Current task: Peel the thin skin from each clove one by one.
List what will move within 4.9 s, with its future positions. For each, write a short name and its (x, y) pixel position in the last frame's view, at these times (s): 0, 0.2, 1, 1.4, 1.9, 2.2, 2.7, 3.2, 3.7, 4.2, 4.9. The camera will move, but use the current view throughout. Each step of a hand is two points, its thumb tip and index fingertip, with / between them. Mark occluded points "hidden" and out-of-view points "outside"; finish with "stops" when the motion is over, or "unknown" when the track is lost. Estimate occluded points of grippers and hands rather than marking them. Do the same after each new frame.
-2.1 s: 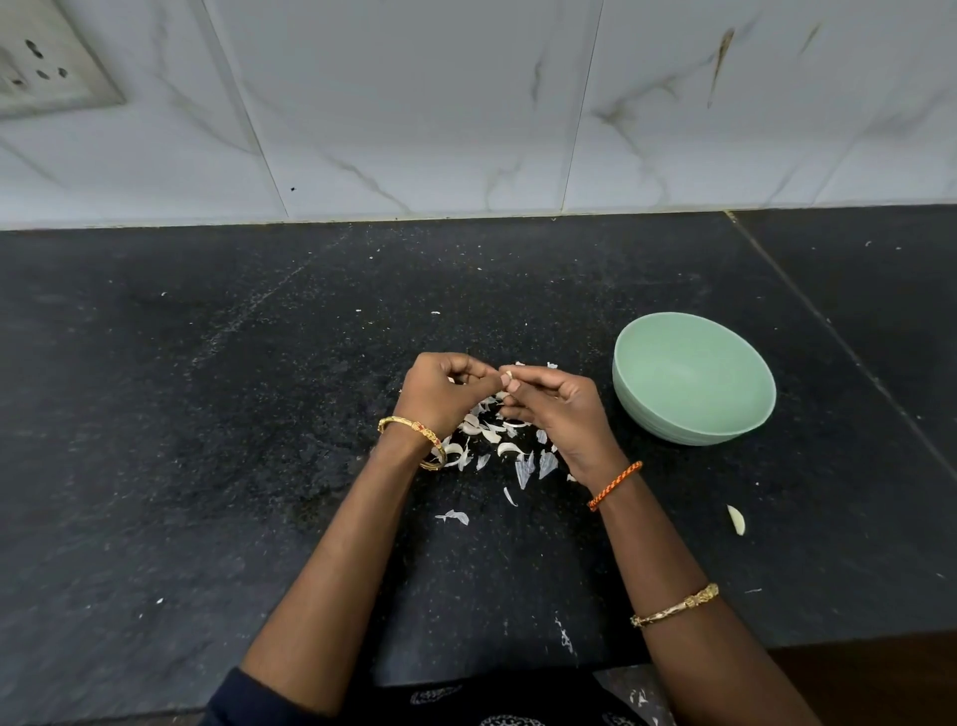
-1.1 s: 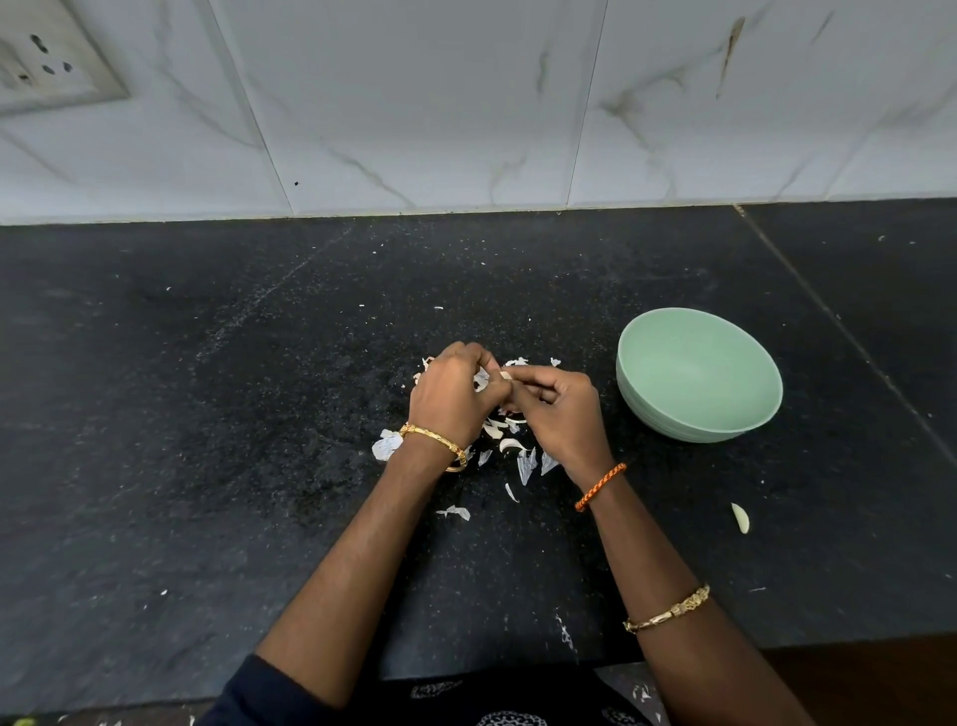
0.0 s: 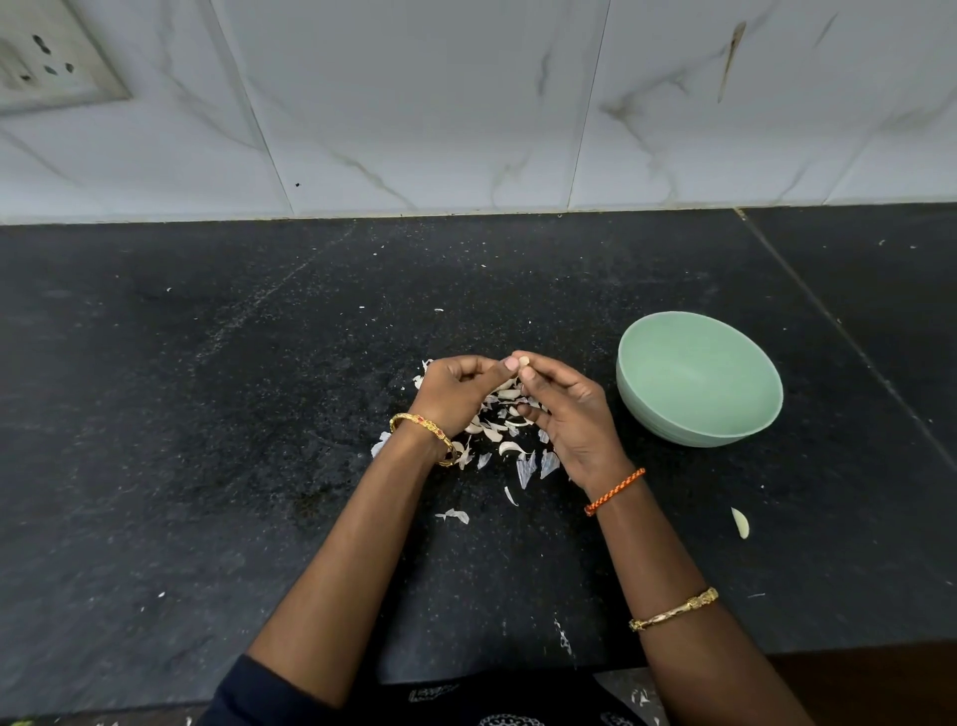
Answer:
small garlic clove: (523, 362) (533, 360) (520, 370) (521, 371) (529, 376) (528, 368) (533, 347) (530, 369) (529, 379) (527, 371) (542, 354)
left hand: (514, 359)/(513, 378) (514, 366)/(512, 379) (519, 367)/(516, 370) (520, 372)/(512, 376) (526, 374)/(512, 375) (529, 373)/(516, 372) (499, 353)/(476, 387) (524, 362)/(525, 359) (524, 375)/(519, 376) (525, 372)/(518, 374) (511, 379)/(499, 397)
right hand: (520, 373)/(515, 354) (527, 371)/(522, 352) (519, 379)/(522, 362) (519, 381)/(520, 370) (530, 378)/(521, 376) (526, 369)/(518, 366) (536, 348)/(528, 341) (537, 370)/(524, 358) (534, 380)/(523, 371) (536, 384)/(527, 370) (547, 359)/(539, 345)

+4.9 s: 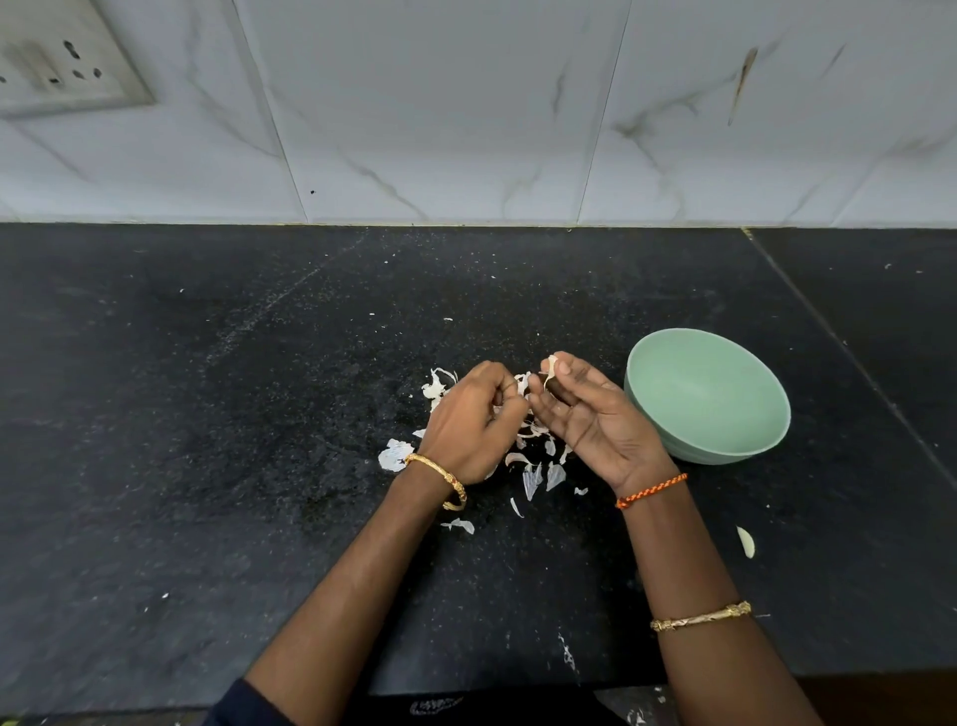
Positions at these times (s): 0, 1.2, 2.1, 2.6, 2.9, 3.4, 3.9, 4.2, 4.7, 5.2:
small garlic clove: (552, 367) (533, 396) (546, 378) (530, 392) (527, 389) (521, 381) (540, 371) (543, 373) (553, 373) (531, 397)
left hand: (521, 390)/(509, 408) (527, 394)/(504, 348) (522, 390)/(528, 384) (527, 384)/(527, 388) (522, 387)/(525, 385) (510, 379)/(509, 398) (517, 397)/(515, 411) (528, 372)/(534, 363) (534, 401)/(536, 408) (529, 393)/(528, 390)
right hand: (557, 372)/(549, 358) (544, 410)/(533, 389) (544, 387)/(546, 370) (527, 400)/(534, 383) (527, 399)/(531, 382) (522, 397)/(527, 375) (544, 387)/(547, 372) (552, 388)/(549, 370) (561, 387)/(555, 369) (534, 408)/(532, 391)

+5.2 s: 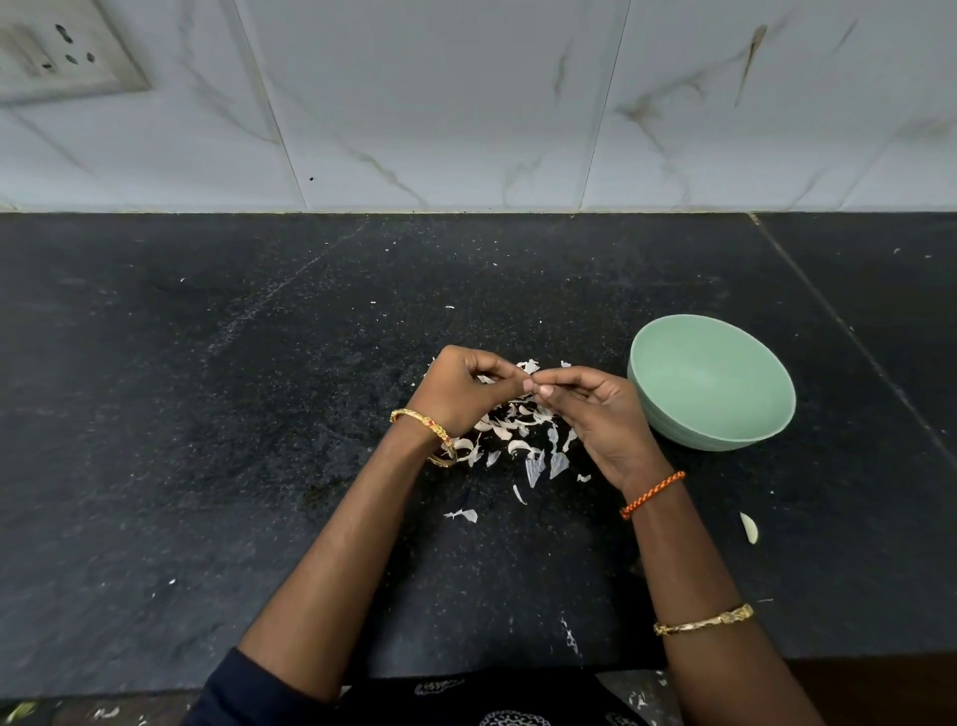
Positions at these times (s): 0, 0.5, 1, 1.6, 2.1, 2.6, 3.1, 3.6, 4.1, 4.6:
small garlic clove: (534, 385) (534, 381) (528, 369) (541, 375) (533, 374) (525, 369) (516, 364) (519, 358) stops
left hand: (531, 380)/(531, 378) (527, 376)/(524, 383) (519, 371)/(511, 393) (508, 366)/(516, 358) (526, 369)/(530, 363) (516, 362)/(519, 364) (508, 356)/(511, 357) (508, 354)/(523, 358) (508, 356)/(510, 356) (499, 358)/(508, 373)
right hand: (537, 396)/(535, 379) (535, 387)/(536, 371) (533, 383)/(542, 370) (544, 381)/(558, 359) (536, 381)/(565, 362) (529, 374)/(569, 365) (530, 369)/(569, 361) (533, 360)/(574, 361) (528, 363)/(524, 359) (531, 368)/(527, 361)

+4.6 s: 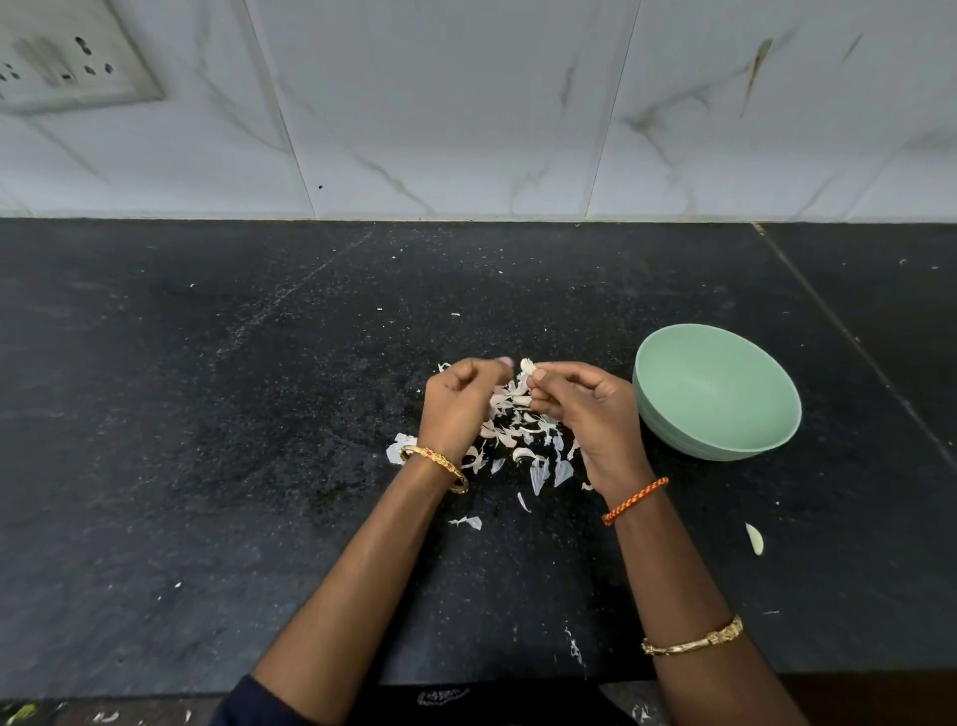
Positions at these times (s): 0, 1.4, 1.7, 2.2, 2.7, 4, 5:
small garlic clove: (528, 367) (531, 359) (531, 373) (535, 396) (720, 501) (771, 534) (771, 534)
small garlic clove: hidden hidden hidden hidden hidden (514, 438) (521, 386)
left hand: (505, 366)/(513, 381) (522, 368)/(527, 365) (516, 382)/(526, 378) (509, 388)/(504, 409) (671, 497)/(682, 497) (455, 437)/(466, 430) (519, 393)/(525, 389)
right hand: (537, 376)/(532, 369) (540, 375)/(543, 354) (531, 381)/(529, 363) (540, 404)/(537, 391) (730, 505)/(733, 499) (525, 432)/(514, 437) (514, 392)/(520, 386)

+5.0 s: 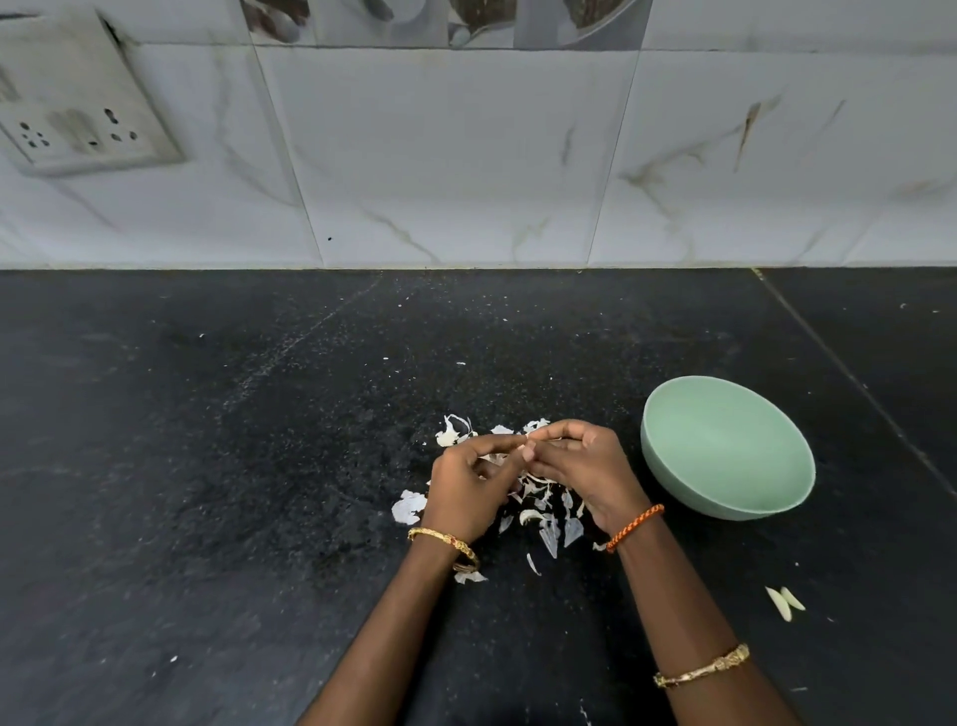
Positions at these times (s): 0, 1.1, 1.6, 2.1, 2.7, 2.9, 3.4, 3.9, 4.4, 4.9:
small garlic clove: (528, 442) (510, 413) (516, 401) (515, 351) (513, 363) (515, 364) (520, 367) (514, 366) (548, 352) (525, 369)
left hand: (526, 449)/(532, 445) (503, 415)/(511, 424) (505, 402)/(514, 408) (505, 352)/(510, 354) (504, 365)/(509, 362) (510, 362)/(511, 361) (521, 369)/(530, 376) (502, 367)/(511, 382) (481, 365)/(484, 383) (519, 369)/(521, 368)
right hand: (521, 446)/(527, 441) (521, 410)/(513, 414) (524, 405)/(515, 396) (518, 359)/(513, 346) (513, 373)/(512, 359) (515, 370)/(514, 358) (524, 372)/(518, 362) (519, 375)/(514, 362) (547, 356)/(543, 344) (528, 377)/(523, 361)

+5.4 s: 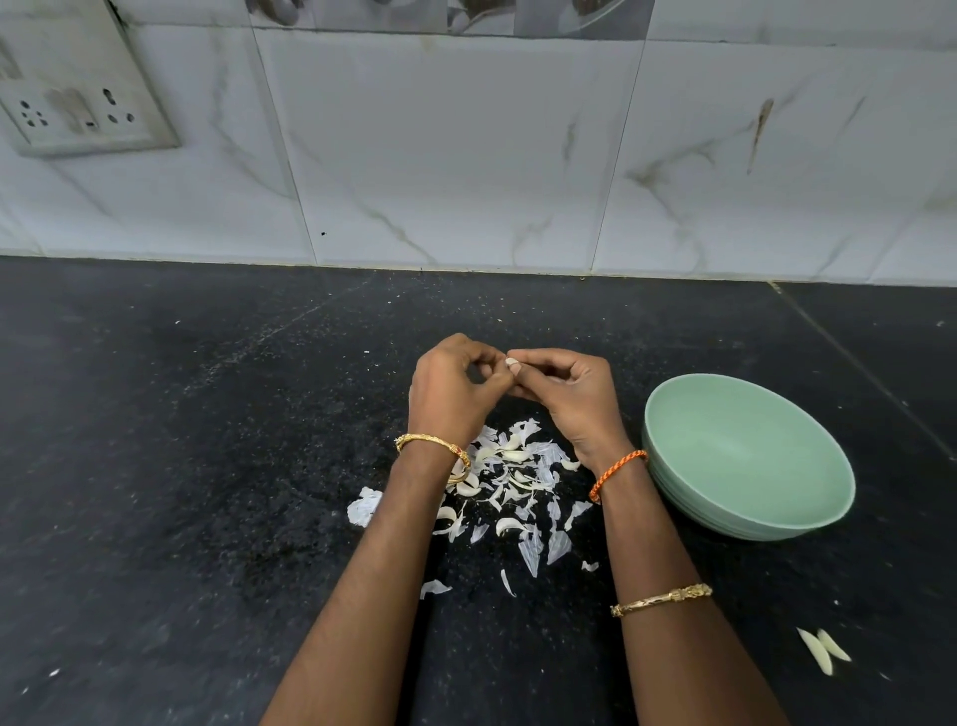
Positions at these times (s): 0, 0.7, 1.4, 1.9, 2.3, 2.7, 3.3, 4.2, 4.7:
small garlic clove: (511, 364) (511, 359) (518, 349) (509, 370) (503, 377) (498, 369) (492, 369) (503, 369) (512, 374)
left hand: (507, 362)/(504, 362) (503, 356)/(498, 366) (481, 347)/(475, 381) (502, 369)/(508, 361) (501, 378)/(502, 374) (498, 368)/(493, 365) (486, 370)/(485, 368) (491, 369)/(494, 361) (502, 384)/(502, 384)
right hand: (512, 369)/(509, 353) (508, 363)/(501, 350) (519, 353)/(513, 340) (511, 375)/(512, 368) (508, 383)/(504, 370) (502, 374)/(498, 362) (498, 372)/(490, 365) (508, 375)/(510, 368) (508, 375)/(509, 372)

